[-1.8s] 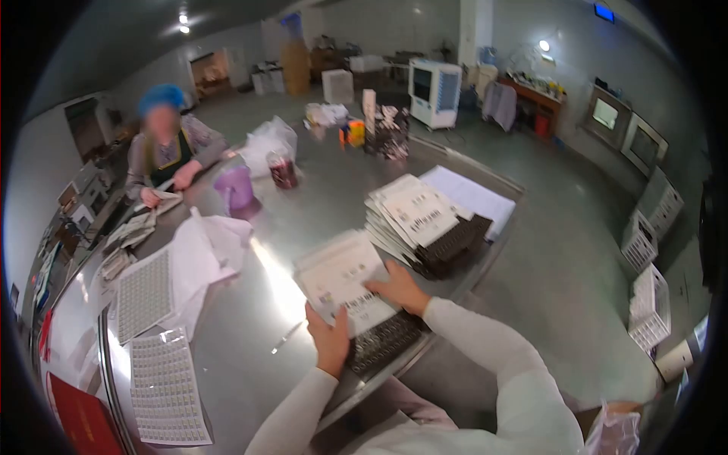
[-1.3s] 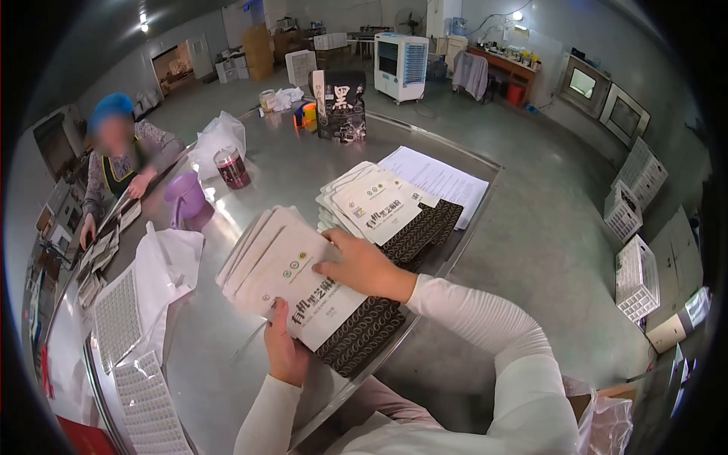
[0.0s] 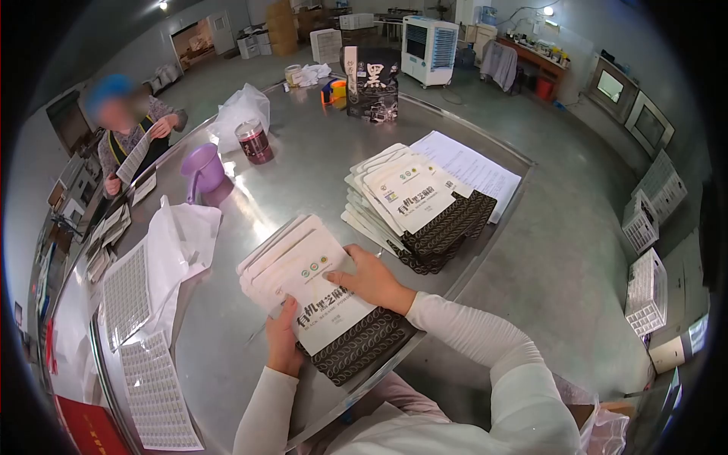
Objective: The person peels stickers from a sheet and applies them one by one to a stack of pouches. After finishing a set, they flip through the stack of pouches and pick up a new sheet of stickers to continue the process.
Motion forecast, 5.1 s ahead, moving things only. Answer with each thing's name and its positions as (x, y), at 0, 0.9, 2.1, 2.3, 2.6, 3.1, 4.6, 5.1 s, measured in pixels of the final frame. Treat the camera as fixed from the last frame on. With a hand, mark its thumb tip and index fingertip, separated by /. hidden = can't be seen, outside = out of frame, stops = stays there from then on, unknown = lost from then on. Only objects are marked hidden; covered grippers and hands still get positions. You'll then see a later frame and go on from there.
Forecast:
stack of white and black pouches: (321, 298) (311, 303) (308, 304) (310, 302) (315, 305) (306, 293) (373, 253) (370, 247)
stack of white and black pouches: (419, 205) (419, 205) (419, 205) (419, 205) (419, 205) (412, 205) (403, 226) (414, 234)
left hand: (291, 298)/(294, 290) (285, 301)/(289, 292) (289, 302)/(289, 295) (290, 303)/(291, 297) (289, 303)/(292, 298) (278, 298)/(286, 289) (342, 245)/(336, 244) (340, 245)/(333, 245)
right hand: (327, 277)/(342, 256) (316, 286)/(336, 257) (316, 287)/(330, 264) (315, 287)/(329, 265) (344, 269)/(345, 242) (424, 184)/(446, 170) (406, 210)/(404, 209) (396, 203)/(411, 196)

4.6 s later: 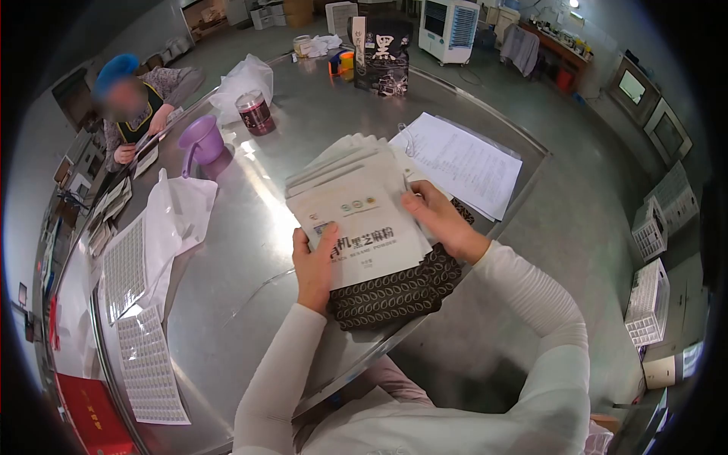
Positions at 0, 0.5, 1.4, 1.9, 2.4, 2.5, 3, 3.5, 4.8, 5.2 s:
stack of white and black pouches: (364, 237) (362, 230) (352, 241) (334, 273) (256, 301) (234, 306) (162, 342) (194, 356) (194, 358) (191, 374)
stack of white and black pouches: (398, 210) (414, 217) (388, 216) (322, 201) (224, 205) (205, 208) hidden hidden hidden hidden
left hand: (331, 226)/(327, 224) (329, 226)/(324, 225) (317, 237)/(316, 229) (293, 258)/(287, 244) (217, 303)/(216, 272) (198, 306)/(197, 278) (149, 338)/(133, 306) (198, 373)/(166, 325) (198, 366)/(175, 341) (193, 388)/(171, 355)
right hand: (401, 193)/(402, 190) (396, 183)/(413, 176) (385, 191)/(376, 202) (359, 272)/(352, 227) (274, 284)/(285, 241) (254, 293)/(264, 256) (227, 388)/(222, 373) (240, 304)/(238, 262) (216, 308)/(221, 278) (210, 312)/(209, 285)

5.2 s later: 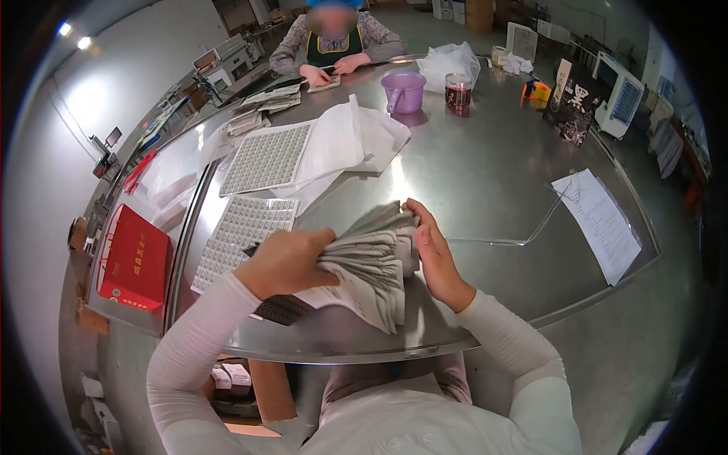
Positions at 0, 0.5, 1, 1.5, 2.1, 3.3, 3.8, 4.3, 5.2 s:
stack of white and black pouches: (344, 271) (338, 275) (331, 278) (335, 262) (342, 259) (319, 278) (311, 268) (310, 262) (337, 262)
left hand: (335, 284)/(327, 244) (341, 301)/(331, 236) (339, 282)/(326, 257) (342, 276)/(321, 227) (345, 279)/(325, 227) (339, 270)/(328, 234) (225, 285)/(200, 241) (273, 302)/(234, 242) (297, 292)/(285, 253)
right hand: (420, 224)/(412, 204) (411, 228)/(396, 215) (375, 292)/(395, 203) (352, 264)/(350, 194) (491, 221)/(471, 202) (328, 290)/(304, 208) (336, 272)/(315, 217) (336, 270)/(317, 216) (418, 218)/(398, 213)

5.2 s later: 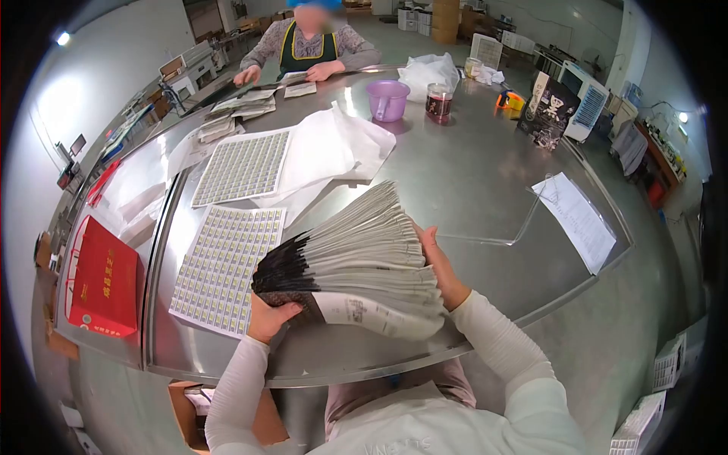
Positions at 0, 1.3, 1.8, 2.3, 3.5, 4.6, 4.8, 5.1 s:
stack of white and black pouches: (347, 273) (359, 280) (358, 281) (348, 280) (347, 292) (376, 286) (370, 294) (275, 275)
clear plastic string: (508, 242) (508, 242) (508, 242) (508, 242) (508, 242) (534, 230) (528, 232) (507, 210)
left hand: (303, 309)/(283, 267) (304, 304)/(284, 270) (308, 307)/(294, 275) (310, 306)/(298, 279) (327, 327)/(295, 246) (371, 292)/(351, 269) (355, 301)/(343, 279) (252, 297)/(253, 269)
right hand: (434, 223)/(403, 220) (491, 246)/(460, 217) (444, 300)/(438, 239) (395, 290)/(366, 225) (379, 286)/(362, 258) (489, 247)/(494, 241) (497, 234)/(500, 232) (487, 208)/(488, 209)

